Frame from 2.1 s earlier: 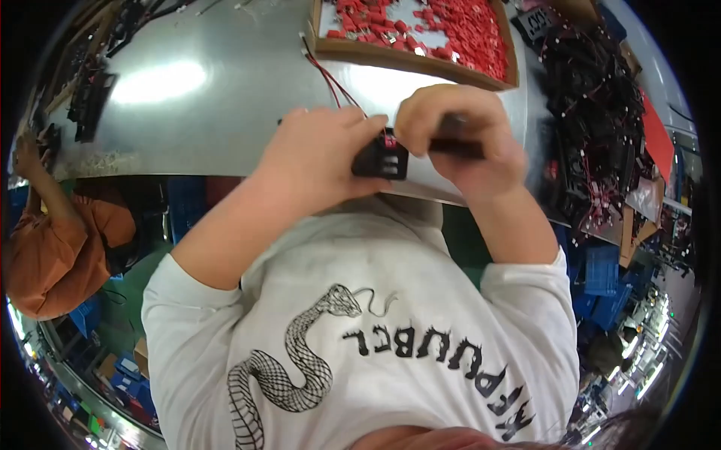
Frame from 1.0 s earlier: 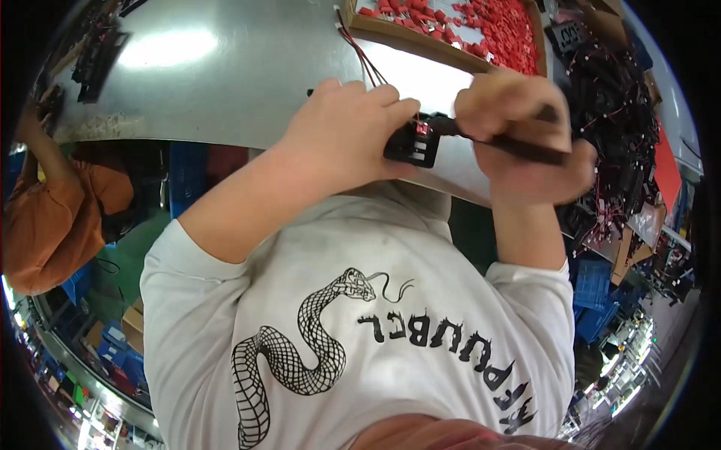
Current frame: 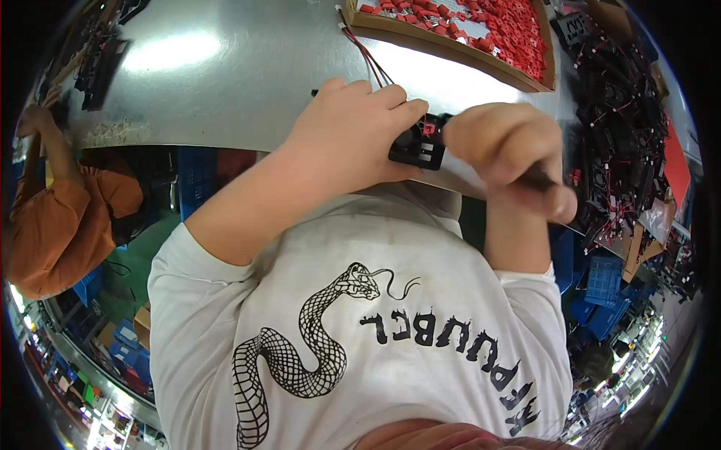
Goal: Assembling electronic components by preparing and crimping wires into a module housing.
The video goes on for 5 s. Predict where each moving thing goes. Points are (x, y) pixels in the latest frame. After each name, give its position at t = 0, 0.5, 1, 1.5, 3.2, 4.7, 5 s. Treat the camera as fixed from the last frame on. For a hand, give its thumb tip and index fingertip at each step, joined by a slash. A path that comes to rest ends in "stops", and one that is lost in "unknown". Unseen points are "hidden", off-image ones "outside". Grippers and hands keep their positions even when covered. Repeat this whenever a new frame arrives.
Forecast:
dark-handled cutting pliers: (532, 177) (490, 159) (479, 164) (493, 127) (471, 165) (479, 123) (479, 123)
black module housing with wires: hidden hidden hidden hidden hidden (603, 85) (518, 68)
left hand: (407, 165)/(416, 110) (408, 176)/(419, 122) (404, 171)/(419, 116) (406, 177)/(416, 130) (407, 164)/(419, 110) (249, 192)/(239, 178) (324, 223)/(329, 210)
right hand: (576, 207)/(512, 137) (590, 237)/(527, 115) (557, 240)/(506, 113) (582, 157)/(459, 112) (555, 272)/(533, 162) (605, 88)/(611, 80) (565, 126)/(574, 113)

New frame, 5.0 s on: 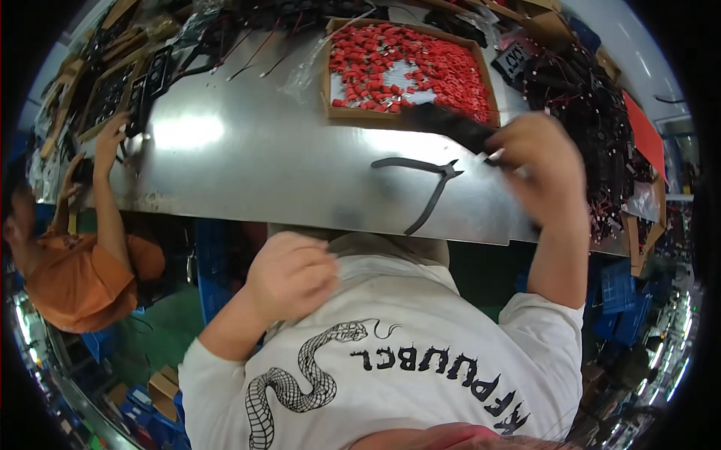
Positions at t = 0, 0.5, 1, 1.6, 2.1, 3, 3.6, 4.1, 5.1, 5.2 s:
dark-handled cutting pliers: (433, 180) (433, 180) (433, 180) (433, 180) (433, 180) (433, 180) (433, 180) (433, 180) (414, 207) (421, 205)
black module housing with wires: (456, 128) (349, 198) (338, 186) (357, 194) (357, 191) (357, 198) (366, 196) (375, 202) (357, 197) (363, 200)
small red switch component: hidden hidden hidden (388, 177) (382, 181) (374, 187) (387, 186) hidden hidden hidden
small red square cap: hidden hidden hidden hidden hidden hidden hidden (396, 191) (378, 187) (384, 190)
left hand: (331, 279)/(333, 266) (348, 228)/(358, 174) (351, 210)/(341, 160) (377, 226)/(362, 164) (370, 226)/(361, 169) (370, 225)/(360, 175) (379, 224)/(370, 177) (384, 227)/(377, 178) (368, 223)/(365, 176) (374, 224)/(371, 177)
right hand: (504, 160)/(505, 147) (425, 159)/(406, 135) (419, 104)/(416, 91) (392, 187)/(407, 173) (390, 191)/(398, 171) (402, 180)/(398, 169) (429, 107)/(429, 101) (406, 194)/(403, 187) (412, 224)/(415, 179) (433, 217)/(432, 180)

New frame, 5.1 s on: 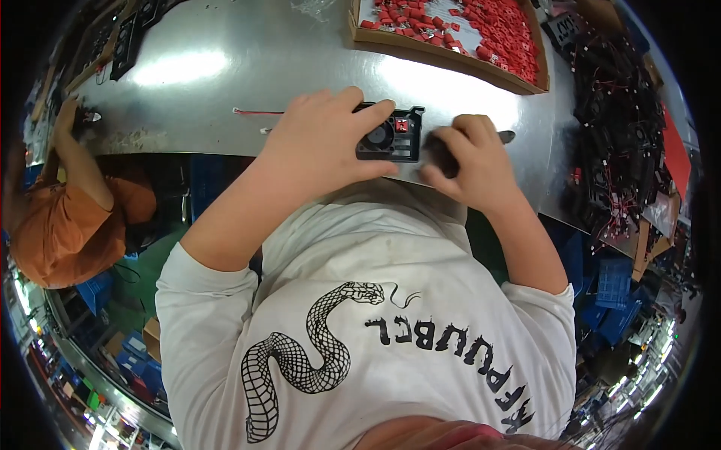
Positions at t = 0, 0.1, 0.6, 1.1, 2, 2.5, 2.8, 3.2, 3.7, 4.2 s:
dark-handled cutting pliers: (448, 155) (463, 156) (504, 140) (518, 137) (487, 126) (488, 131) (483, 131) (488, 133) (484, 102) (482, 152)
black module housing with wires: (375, 134) (382, 138) (410, 147) (409, 146) (401, 136) (408, 138) (406, 137) (409, 139) (408, 153) (409, 153)
small red square cap: (402, 125) (409, 130) (437, 139) (436, 137) (425, 128) (431, 129) (427, 127) (432, 130) (431, 136) (431, 143)
left hand: (385, 166)/(387, 110) (392, 168)/(395, 113) (412, 175)/(421, 125) (414, 182)/(423, 130) (409, 167)/(406, 113) (413, 169)/(411, 115) (412, 169)/(410, 115) (416, 172)/(416, 117) (406, 178)/(421, 131) (413, 181)/(414, 126)
right hand: (433, 173)/(445, 123) (463, 170)/(467, 127) (562, 137)/(492, 134) (568, 151)/(489, 131) (586, 170)/(517, 85) (583, 181)/(515, 89) (567, 197)/(498, 90) (563, 189)/(494, 97) (554, 98)/(441, 97) (559, 243)/(497, 118)

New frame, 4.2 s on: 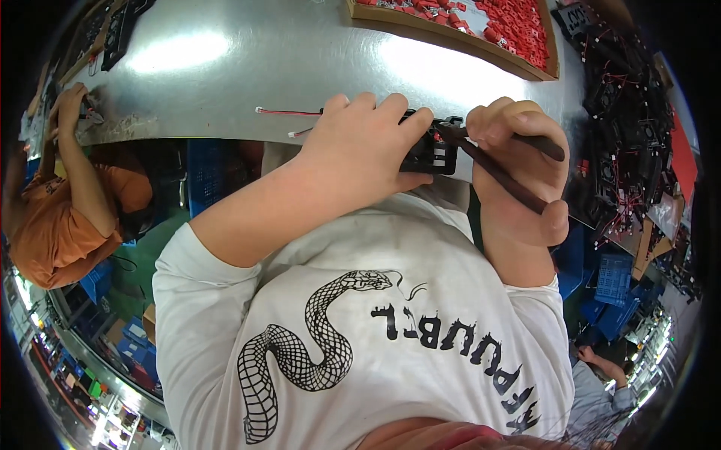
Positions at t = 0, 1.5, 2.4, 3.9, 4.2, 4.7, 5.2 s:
dark-handled cutting pliers: (498, 162) (516, 178) (522, 165) (507, 162) (492, 127) (506, 112) (506, 112)
black module housing with wires: (415, 146) (432, 155) (424, 148) (410, 145) (204, 65) (104, 79) (104, 79)
black module housing with wires: hidden hidden hidden hidden hidden (615, 138) (412, 145)
small red square cap: (438, 136) (454, 145) (445, 140) (437, 136) hidden hidden hidden
left hand: (418, 175)/(421, 118) (430, 183)/(436, 128) (415, 175)/(432, 123) (401, 171)/(419, 119) (204, 81)/(189, 36) (301, 120)/(306, 83) (446, 232)/(466, 242)
right hand: (567, 260)/(514, 122) (567, 259)/(527, 145) (602, 223)/(566, 125) (578, 218)/(548, 147) (434, 174)/(457, 119) (600, 144)/(609, 137) (479, 188)/(473, 196)

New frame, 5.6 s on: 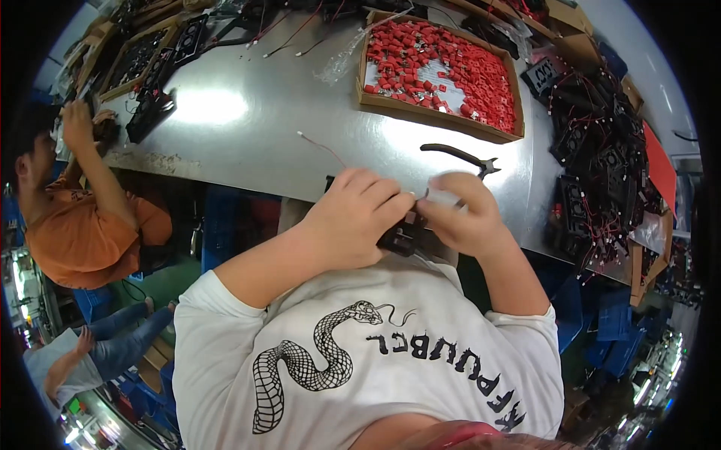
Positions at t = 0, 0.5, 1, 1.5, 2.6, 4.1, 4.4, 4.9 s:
black module housing with wires: (397, 228) (374, 224) (361, 185) (383, 194) (369, 182) (396, 201) (394, 190) (395, 197)
small red switch component: hidden hidden (427, 146) (408, 182) (384, 175) hidden (407, 183) (408, 189)
small red square cap: hidden hidden hidden hidden hidden hidden (442, 85) (432, 116)
left hand: (387, 236)/(408, 204) (377, 250)/(392, 200) (364, 209)/(363, 159) (394, 216)/(395, 159) (385, 213)/(377, 156) (406, 226)/(402, 179) (403, 221)/(397, 174) (404, 224)/(394, 180)
right hand: (428, 210)/(424, 204) (464, 94)/(460, 75) (430, 152)/(434, 139) (411, 194)/(418, 185) (395, 185)/(408, 168) (424, 194)/(421, 186) (452, 90)/(448, 81) (435, 177)/(424, 162)

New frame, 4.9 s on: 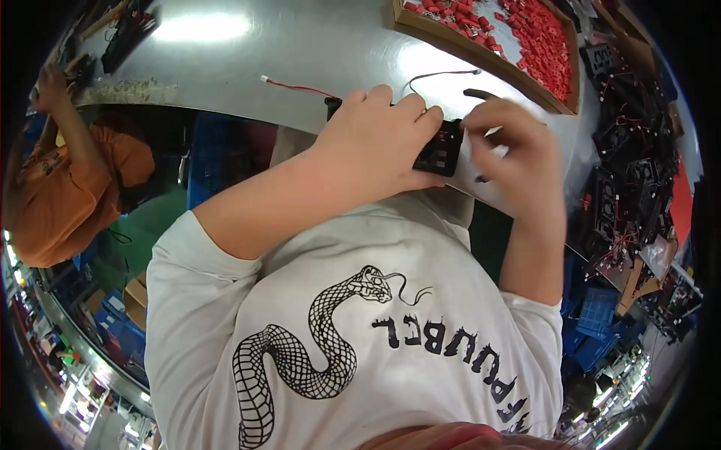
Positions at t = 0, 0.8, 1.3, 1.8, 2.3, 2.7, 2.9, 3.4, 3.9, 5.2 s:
dark-handled cutting pliers: (482, 99) (482, 99) (482, 99) (482, 99) (482, 99) (482, 99) (482, 99) (482, 99) (529, 159) (535, 138)
small red square cap: (485, 59) (448, 133) (449, 135) (449, 138) (454, 138) (453, 139) (452, 139) (451, 141) (451, 133) (444, 128)
left hand: (431, 179)/(429, 123) (431, 178)/(430, 121) (434, 178)/(432, 122) (435, 178)/(434, 119) (440, 181)/(434, 124) (441, 178)/(433, 125) (439, 178)/(431, 125) (435, 179)/(437, 122) (415, 163)/(438, 107) (419, 168)/(427, 118)
right hand: (483, 132)/(474, 111) (457, 151)/(450, 137) (466, 150)/(458, 137) (462, 158)/(462, 152) (465, 160)/(464, 157) (461, 158)/(458, 145) (459, 159)/(461, 155) (472, 189)/(480, 136) (533, 189)/(533, 141) (615, 166)/(496, 115)

